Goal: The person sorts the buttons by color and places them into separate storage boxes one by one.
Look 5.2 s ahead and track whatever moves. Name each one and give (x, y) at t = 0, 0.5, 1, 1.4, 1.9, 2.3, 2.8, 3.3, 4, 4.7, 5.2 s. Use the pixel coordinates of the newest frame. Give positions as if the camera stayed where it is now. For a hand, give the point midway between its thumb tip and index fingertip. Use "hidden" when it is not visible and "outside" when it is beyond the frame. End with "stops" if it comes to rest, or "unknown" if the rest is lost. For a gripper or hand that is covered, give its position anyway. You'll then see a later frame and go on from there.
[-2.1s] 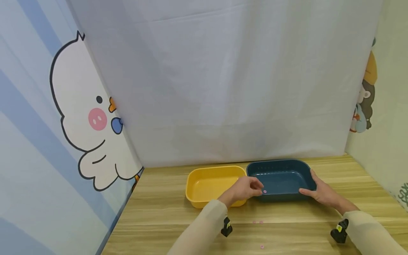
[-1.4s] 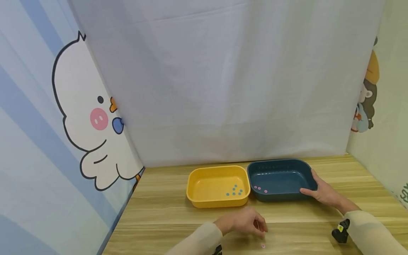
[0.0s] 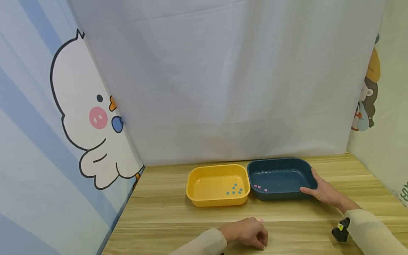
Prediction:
left hand: (258, 241) (258, 237) (260, 215) (259, 197) (259, 182) (256, 178) (255, 176) (255, 174) (254, 182) (253, 214) (250, 216)

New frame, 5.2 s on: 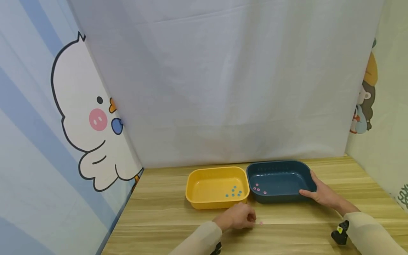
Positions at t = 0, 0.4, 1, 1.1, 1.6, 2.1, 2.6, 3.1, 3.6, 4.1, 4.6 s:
left hand: (249, 218) (250, 219) (249, 219) (249, 218) (249, 216) (251, 212) (258, 200) (261, 186) (265, 182) stops

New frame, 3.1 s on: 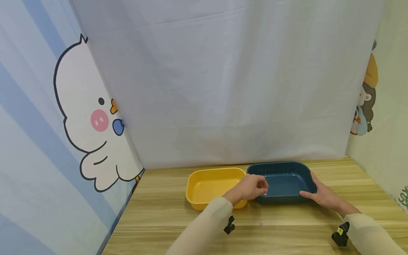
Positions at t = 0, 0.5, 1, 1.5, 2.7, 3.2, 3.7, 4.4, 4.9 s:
left hand: (261, 187) (266, 183) (268, 184) (268, 184) (264, 182) (262, 200) (258, 218) stops

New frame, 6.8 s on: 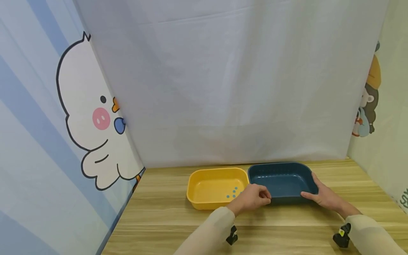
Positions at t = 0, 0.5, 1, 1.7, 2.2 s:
left hand: (264, 197) (267, 186) (267, 184) (266, 182) unknown

